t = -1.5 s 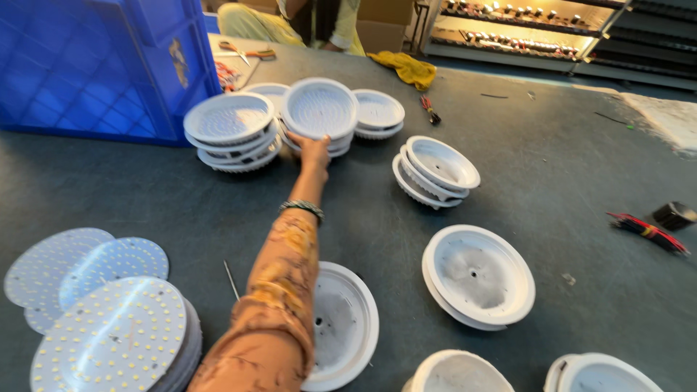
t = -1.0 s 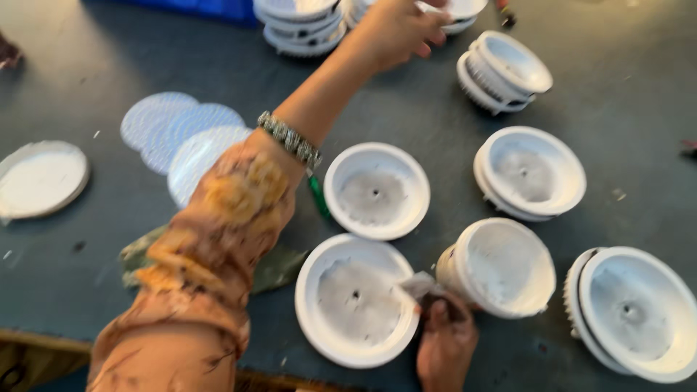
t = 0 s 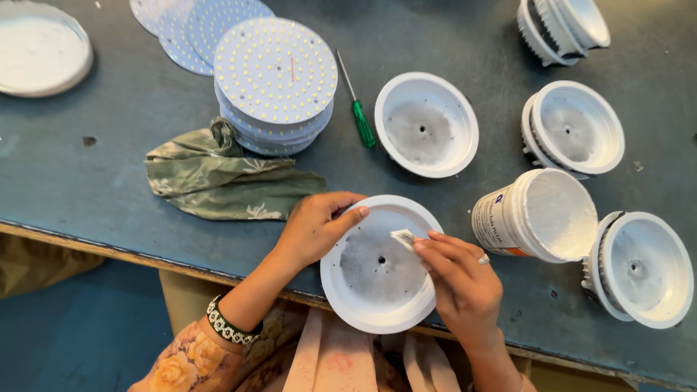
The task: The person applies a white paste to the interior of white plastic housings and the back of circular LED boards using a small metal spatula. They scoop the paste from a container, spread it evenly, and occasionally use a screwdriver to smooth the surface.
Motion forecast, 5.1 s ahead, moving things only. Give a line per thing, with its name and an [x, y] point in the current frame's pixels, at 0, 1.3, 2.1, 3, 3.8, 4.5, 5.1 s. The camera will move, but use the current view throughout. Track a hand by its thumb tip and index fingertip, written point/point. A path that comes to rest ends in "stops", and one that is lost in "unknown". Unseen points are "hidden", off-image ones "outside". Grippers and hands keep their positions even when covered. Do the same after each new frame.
round white lamp housing: [383, 264] [387, 258] [395, 261] [394, 253] [387, 252] [392, 257] [393, 243]
small metal spatula: [407, 240] [408, 243] [374, 265] [410, 229] [410, 248] [397, 287] [359, 241]
left hand: [366, 212]/[367, 204] [359, 209]/[363, 201] [362, 207]/[365, 202] [365, 199]/[367, 194] [360, 198]/[363, 193] [364, 200]/[367, 197] [355, 193]/[360, 189]
right hand: [425, 263]/[420, 247] [429, 261]/[419, 242] [408, 267]/[380, 255] [433, 252]/[419, 233] [433, 274]/[420, 247] [412, 312]/[399, 284] [368, 266]/[356, 244]

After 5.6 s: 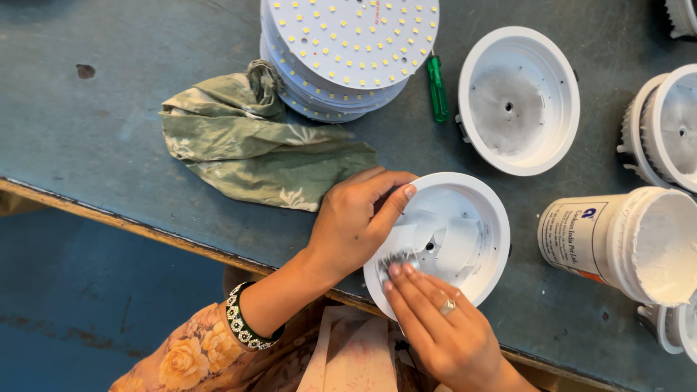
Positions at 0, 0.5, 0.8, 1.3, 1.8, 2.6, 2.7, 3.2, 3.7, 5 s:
round white lamp housing: [436, 247] [433, 249] [430, 249] [423, 252] [424, 253] [432, 248] [432, 247] [393, 235] [356, 239] [416, 245]
small metal spatula: [399, 265] [447, 222] [428, 227] [407, 237] [420, 208] [400, 262] [403, 279] outside [619, 197] outside
left hand: [410, 190]/[413, 183] [409, 189]/[413, 183] [406, 190]/[411, 182] [404, 189]/[408, 184] [405, 190]/[408, 183] [408, 187]/[411, 178] [407, 186]/[410, 178] [339, 199]/[330, 202] [312, 209]/[302, 199] [385, 182]/[383, 153]
right hand: [402, 300]/[394, 273] [461, 239]/[459, 222] [445, 244]/[442, 229] [428, 253]/[419, 236] [443, 236]/[433, 216] [418, 305]/[401, 281] [429, 329]/[412, 300] outside [641, 229]/[620, 199] outside

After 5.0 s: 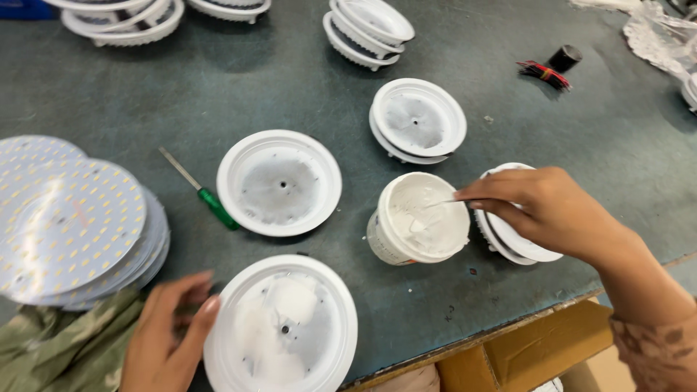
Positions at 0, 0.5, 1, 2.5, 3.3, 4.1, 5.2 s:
small metal spatula: [444, 203] [371, 282] [305, 293] [314, 323] [324, 330] [313, 319] [313, 325]
left hand: [214, 304]/[205, 280] [231, 282]/[238, 283] [229, 317]/[228, 295] [236, 319]/[239, 295] [235, 319]/[236, 294] [231, 346]/[231, 312] [220, 330]/[220, 302]
right hand: [482, 209]/[461, 193] [431, 292]/[402, 275] [340, 314]/[310, 297] [350, 348]/[326, 330] [346, 345]/[322, 331] [337, 324]/[329, 313] [338, 342]/[312, 331]

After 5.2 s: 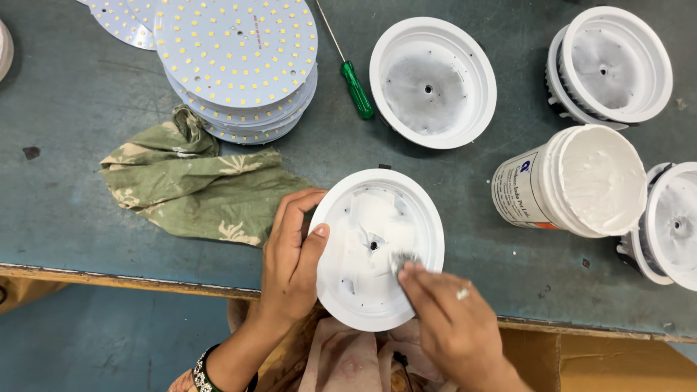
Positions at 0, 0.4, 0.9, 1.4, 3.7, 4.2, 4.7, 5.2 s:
round white lamp housing: [377, 249] [374, 240] [384, 237] [390, 211] stops
small metal spatula: [404, 262] [398, 222] [407, 269] [485, 267] [559, 152] [606, 166] [499, 279] [453, 284]
circular LED board: [236, 39] [236, 39] [236, 39] [236, 39] hidden [410, 261] [440, 243] [431, 262]
left hand: [321, 227]/[326, 201] [317, 224]/[321, 196] [328, 216]/[329, 191] [297, 113]/outside unknown
right hand: [422, 290]/[403, 267] [431, 246]/[415, 228] [444, 303]/[437, 284] [497, 278]/[493, 256] [605, 171]/[572, 154] [651, 195]/[644, 176] [539, 318]/[557, 307] [468, 338]/[471, 323]

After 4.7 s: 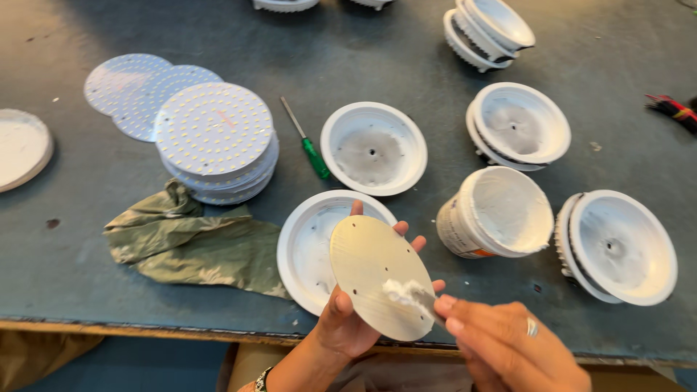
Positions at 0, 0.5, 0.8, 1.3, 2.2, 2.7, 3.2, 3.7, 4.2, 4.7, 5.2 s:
small metal spatula: [419, 298] [395, 310] [421, 310] [388, 334] [372, 283] [343, 285] [340, 316] [357, 326] [387, 358] [366, 344] [358, 336]
circular LED board: [382, 277] [368, 292] [354, 295] [357, 299] [355, 316] [353, 310] [345, 310] [337, 300] [321, 293] [325, 302] [323, 296]
left hand: [344, 299]/[360, 206] [321, 315]/[351, 214] [311, 333]/[341, 214] [332, 373]/[338, 215] outside/[340, 225] [334, 390]/[338, 220] [293, 373]/[337, 220] [287, 344]/[323, 221] [276, 329]/[308, 218] [287, 362]/[312, 218] [301, 361]/[300, 218]
right hand: [458, 329]/[458, 314] [415, 360]/[406, 340] [442, 342]/[429, 312] [416, 364]/[404, 338] [401, 299]/[389, 276] [377, 318]/[364, 295] [365, 361]/[360, 335] [389, 369]/[379, 347] [421, 371]/[402, 354] [400, 379]/[388, 358] [395, 366]/[382, 342]

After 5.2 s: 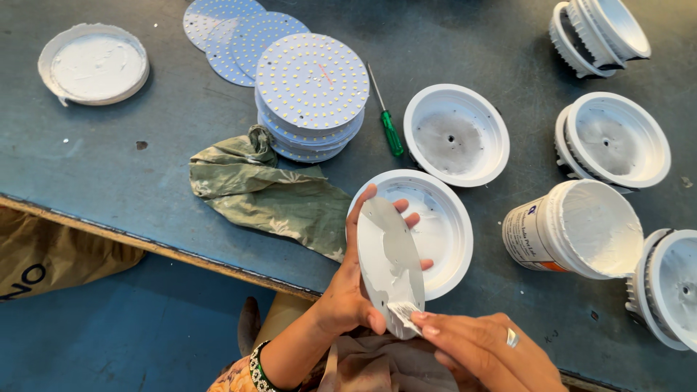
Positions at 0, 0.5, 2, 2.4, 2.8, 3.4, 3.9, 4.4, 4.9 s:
small metal spatula: [408, 316] [444, 278] [432, 259] [429, 252] [404, 266] [406, 246] [396, 288] [422, 295] [399, 298]
circular LED board: [390, 268] [390, 287] [398, 297] [403, 305] [396, 301] [382, 298] [363, 277] [358, 258] [360, 247]
left hand: [374, 325]/[368, 188] [349, 336]/[385, 201] [367, 368]/[395, 212] [387, 384]/[405, 219] [383, 384]/[397, 219] [335, 333]/[398, 231] [316, 278]/[381, 213] [307, 263]/[375, 196] [295, 228]/[375, 191]
right hand: [440, 354]/[438, 328] [480, 315]/[478, 284] [463, 288]/[461, 264] [447, 274]/[447, 252] [429, 290]/[427, 269] [425, 277]/[422, 260] [415, 316]/[413, 304] [443, 317]/[436, 303] [415, 332]/[412, 316]

